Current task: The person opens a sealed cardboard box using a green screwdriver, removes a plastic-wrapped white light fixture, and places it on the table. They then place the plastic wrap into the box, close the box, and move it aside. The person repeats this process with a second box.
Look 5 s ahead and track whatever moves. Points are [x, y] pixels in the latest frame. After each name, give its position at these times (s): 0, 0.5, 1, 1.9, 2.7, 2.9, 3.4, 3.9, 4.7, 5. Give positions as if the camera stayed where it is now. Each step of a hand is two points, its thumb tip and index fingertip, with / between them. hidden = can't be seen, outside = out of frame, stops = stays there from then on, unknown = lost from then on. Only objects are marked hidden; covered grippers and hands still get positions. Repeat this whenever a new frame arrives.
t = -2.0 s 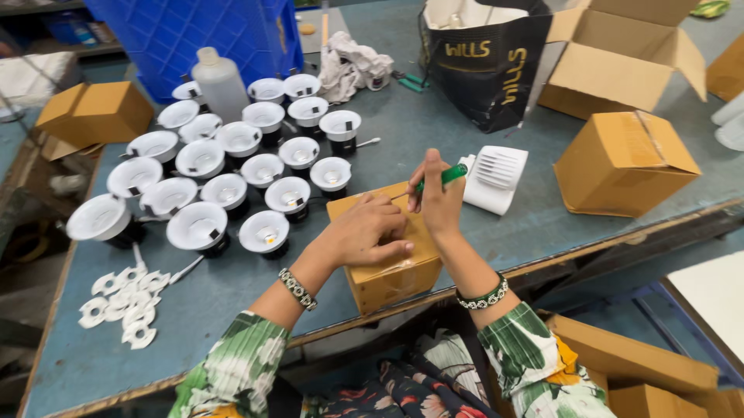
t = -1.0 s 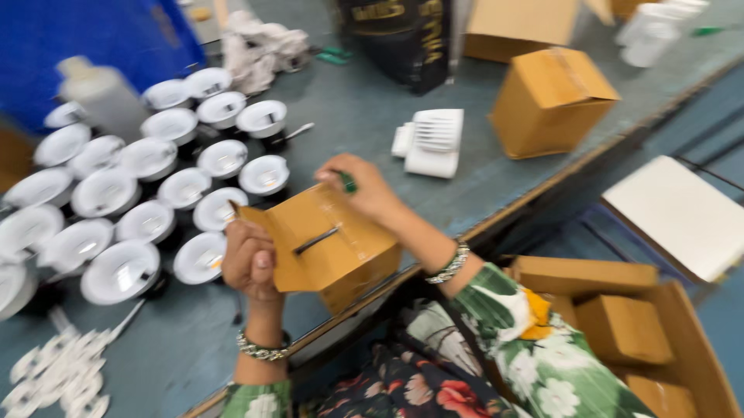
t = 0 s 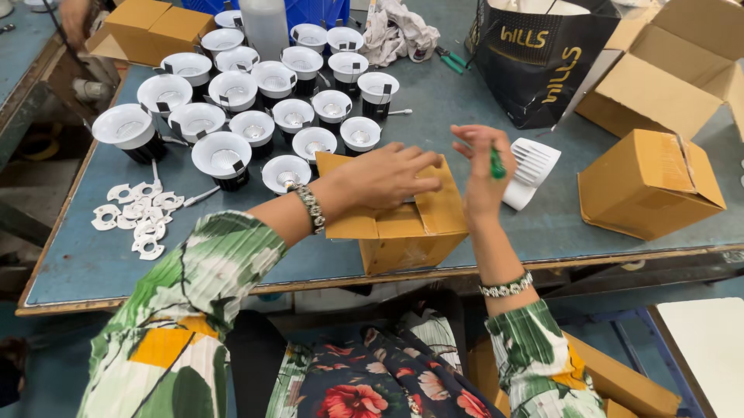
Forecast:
green screwdriver: [495, 159] [554, 275] [525, 285] [532, 290] [527, 289] [526, 289] [521, 285] [508, 282] [496, 280] [498, 267]
left hand: [406, 201]/[433, 185] [424, 199]/[445, 191] [422, 203]/[440, 192] [430, 217]/[446, 212] [429, 216]/[447, 211] [429, 216]/[446, 211] [430, 216]/[447, 210] [440, 207]/[450, 200] [438, 209]/[440, 205] [436, 210]/[441, 207]
right hand: [484, 132]/[469, 135] [569, 259]/[538, 263] [526, 267]/[513, 274] [517, 285]/[536, 282] [514, 282]/[532, 280] [513, 282]/[531, 281] [510, 270]/[521, 276] [509, 263]/[489, 278] [506, 260]/[481, 282] [511, 244]/[484, 267]

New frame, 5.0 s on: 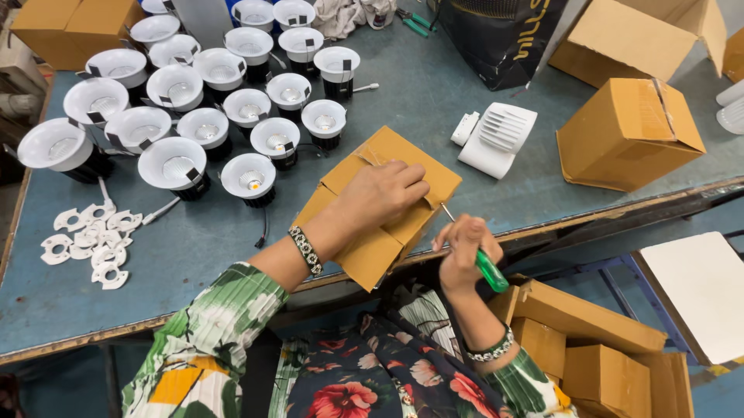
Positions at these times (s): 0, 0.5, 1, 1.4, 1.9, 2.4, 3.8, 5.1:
small brown cardboard box: [378, 209] [384, 208] [384, 211] [399, 198] [369, 185] [363, 187] [367, 178] [359, 192]
green screwdriver: [477, 253] [520, 231] [539, 247] [554, 269] [528, 257] [510, 247] [453, 227] [378, 201]
left hand: [408, 198]/[413, 194] [410, 192]/[416, 191] [414, 190]/[421, 185] [430, 176]/[444, 173] [374, 153]/[362, 139] [406, 187]/[385, 171] [402, 168]/[388, 175] [348, 234]/[345, 224]
right hand: [487, 229]/[462, 253] [530, 197]/[506, 233] [572, 219]/[542, 254] [587, 247]/[554, 274] [562, 246]/[521, 262] [533, 230]/[499, 241] [450, 205]/[433, 227] [355, 208]/[352, 191]

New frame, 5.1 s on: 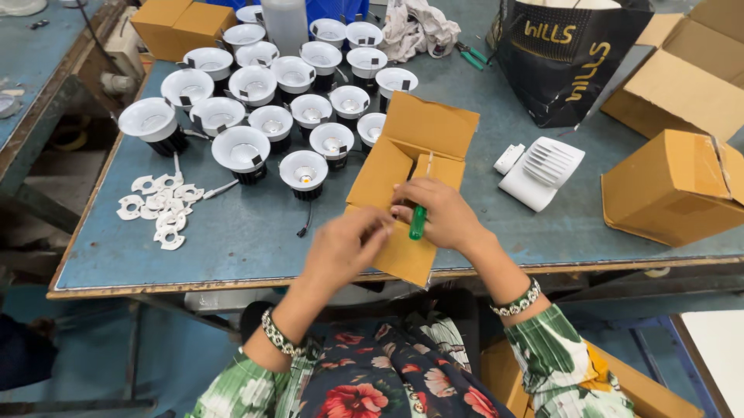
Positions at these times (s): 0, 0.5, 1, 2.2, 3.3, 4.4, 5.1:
green screwdriver: [421, 207] [465, 209] [481, 256] hidden hidden hidden hidden
white finned light fixture: hidden [418, 194] [418, 194] [418, 194] [409, 197] [411, 193] [390, 190]
clear plastic wrap: hidden [424, 194] [424, 194] [424, 194] [415, 189] [412, 152] [155, 96]
left hand: [388, 233]/[387, 223] [396, 213]/[380, 184] [401, 209]/[395, 166] [319, 155]/[330, 138] [417, 158]/[407, 123] [379, 162]/[387, 150] [247, 123]/[249, 108]
right hand: [398, 210]/[397, 194] [438, 191]/[441, 190] [456, 242]/[461, 236] [497, 184]/[500, 173] [416, 192]/[421, 185] [476, 120]/[463, 119] [401, 206]/[396, 164]

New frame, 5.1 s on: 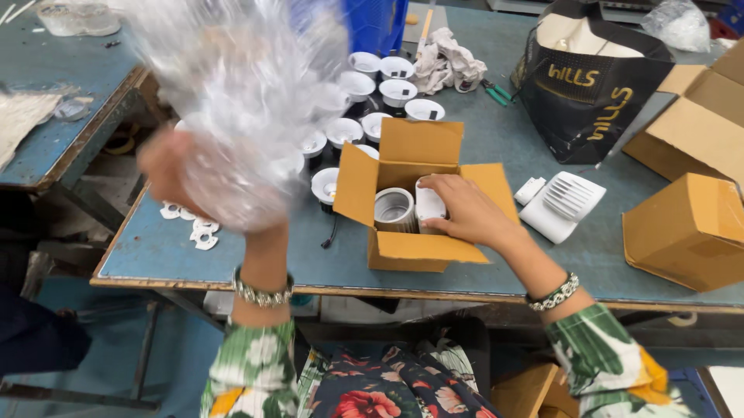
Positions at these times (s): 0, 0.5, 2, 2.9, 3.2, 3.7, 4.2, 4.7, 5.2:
small brown cardboard box: [416, 211] [416, 211] [436, 265] [435, 280] [400, 226] [411, 218] stops
white finned light fixture: [414, 209] [434, 196] [428, 255] [438, 242] [584, 185] [596, 228] [584, 166] [687, 140] [740, 214]
clear plastic wrap: [238, 110] [343, 215] [322, 215] [322, 215] [322, 215] [331, 222] [320, 233] [316, 230] [328, 234]
left hand: [300, 137]/[304, 125] [387, 272]/[402, 239] [394, 325]/[376, 211] [385, 211]/[388, 203] [344, 189]/[347, 184] [311, 236]/[318, 230] [333, 258]/[337, 256] [339, 259]/[342, 257] [343, 259]/[346, 259]
right hand: [424, 225]/[422, 186] [408, 230]/[397, 222] [434, 263]/[433, 247] [467, 249]/[471, 238] [654, 196]/[634, 162] [632, 241]/[625, 218] [592, 197]/[612, 173] outside outside

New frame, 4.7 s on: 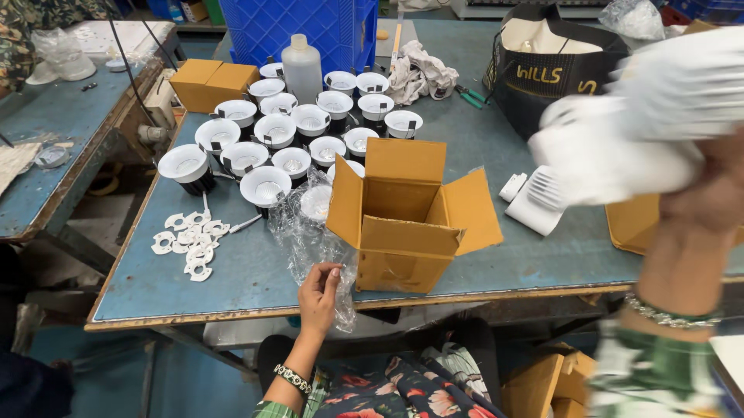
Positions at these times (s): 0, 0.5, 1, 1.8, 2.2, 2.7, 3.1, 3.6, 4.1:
white finned light fixture: [645, 122] [704, 185] [566, 213] [632, 220] [640, 246] [542, 244] [527, 240] [527, 221] [541, 191]
clear plastic wrap: [312, 242] [322, 244] [323, 246] [320, 242] [321, 243] [328, 235] stops
white finned light fixture: [534, 201] [534, 201] [534, 201] [534, 201] [534, 201] [534, 201] [534, 201] [564, 167] [573, 154]
right hand: [712, 131]/[719, 105] outside [582, 213]/[590, 198] [626, 245]/[633, 236] [671, 270]/[676, 264] [560, 247]/[559, 251] [500, 264]/[550, 247] [504, 252]/[547, 220] [521, 222]/[568, 196]

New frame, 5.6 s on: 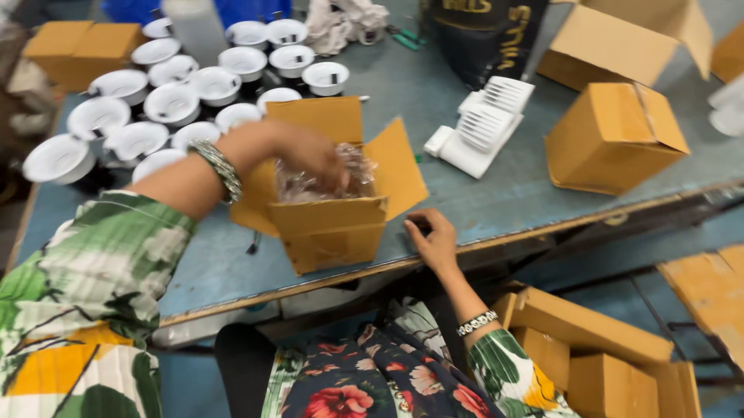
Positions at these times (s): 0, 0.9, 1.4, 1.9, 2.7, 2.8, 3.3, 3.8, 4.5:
small brown cardboard box: [329, 197] [338, 187] [342, 190] [338, 206] [333, 200] [336, 210] [326, 230] [347, 202] [427, 65]
clear plastic wrap: [328, 176] [309, 170] [309, 170] [309, 170] hidden hidden hidden hidden hidden
left hand: [341, 182]/[336, 185] [254, 141]/[263, 118] [293, 169]/[293, 136] [281, 185]/[258, 130] [306, 170]/[282, 129] [300, 187]/[303, 155] [306, 248]/[291, 212] [300, 228]/[272, 187] [355, 254]/[332, 227]
right hand: [408, 222]/[412, 218] [357, 236]/[353, 188] [376, 225]/[369, 208] [370, 278]/[368, 270] [370, 257]/[369, 234] [370, 234]/[383, 198] [355, 232]/[382, 182] [340, 256]/[391, 192] [398, 82]/[449, 40]

